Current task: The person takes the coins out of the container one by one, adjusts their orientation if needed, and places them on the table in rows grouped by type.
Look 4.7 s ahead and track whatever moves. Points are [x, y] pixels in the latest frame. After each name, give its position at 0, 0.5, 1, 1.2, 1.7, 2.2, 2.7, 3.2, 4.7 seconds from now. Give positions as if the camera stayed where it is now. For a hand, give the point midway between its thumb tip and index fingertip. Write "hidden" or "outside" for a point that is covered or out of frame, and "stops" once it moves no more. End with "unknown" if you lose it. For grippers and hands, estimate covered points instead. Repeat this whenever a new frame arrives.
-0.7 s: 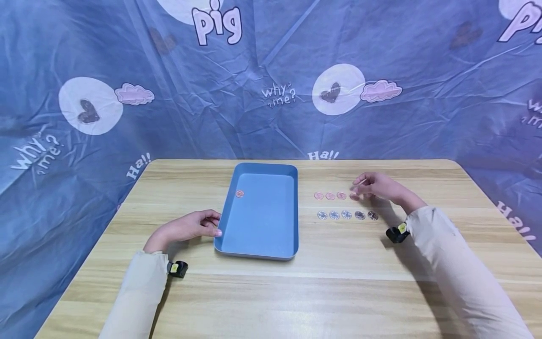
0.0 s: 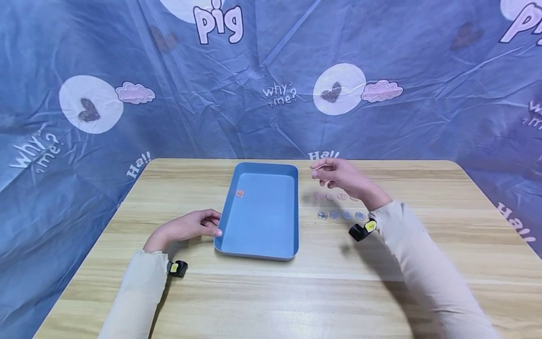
right hand: [319, 172] [283, 164] [257, 166] [254, 169] [242, 181] [242, 192] stops

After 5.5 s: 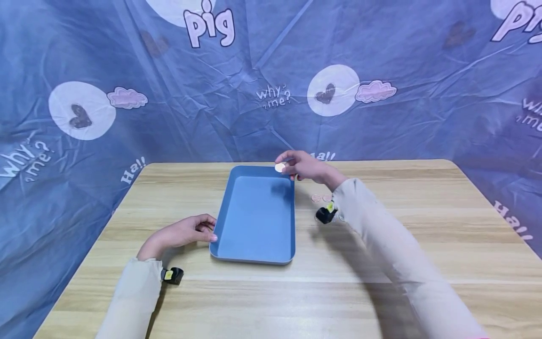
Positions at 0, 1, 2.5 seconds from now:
copper coin: [280, 168] [359, 184] [364, 200]
right hand: [284, 168] [366, 185] [372, 202]

